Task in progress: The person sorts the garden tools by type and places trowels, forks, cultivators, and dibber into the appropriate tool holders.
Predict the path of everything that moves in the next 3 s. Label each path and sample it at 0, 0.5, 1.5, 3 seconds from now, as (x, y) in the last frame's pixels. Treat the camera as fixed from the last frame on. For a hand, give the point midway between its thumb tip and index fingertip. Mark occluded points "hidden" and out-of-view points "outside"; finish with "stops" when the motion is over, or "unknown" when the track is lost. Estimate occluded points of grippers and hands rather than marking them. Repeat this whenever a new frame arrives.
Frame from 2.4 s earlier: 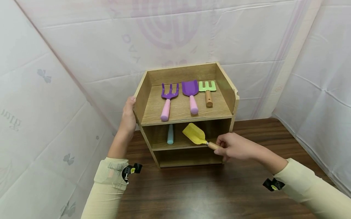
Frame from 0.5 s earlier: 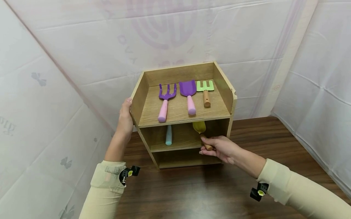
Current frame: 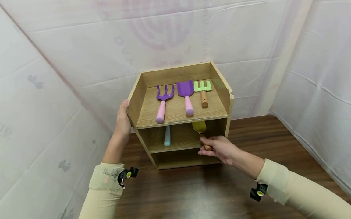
yellow trowel with wooden handle: (201, 131) (198, 132) (196, 127) (195, 125)

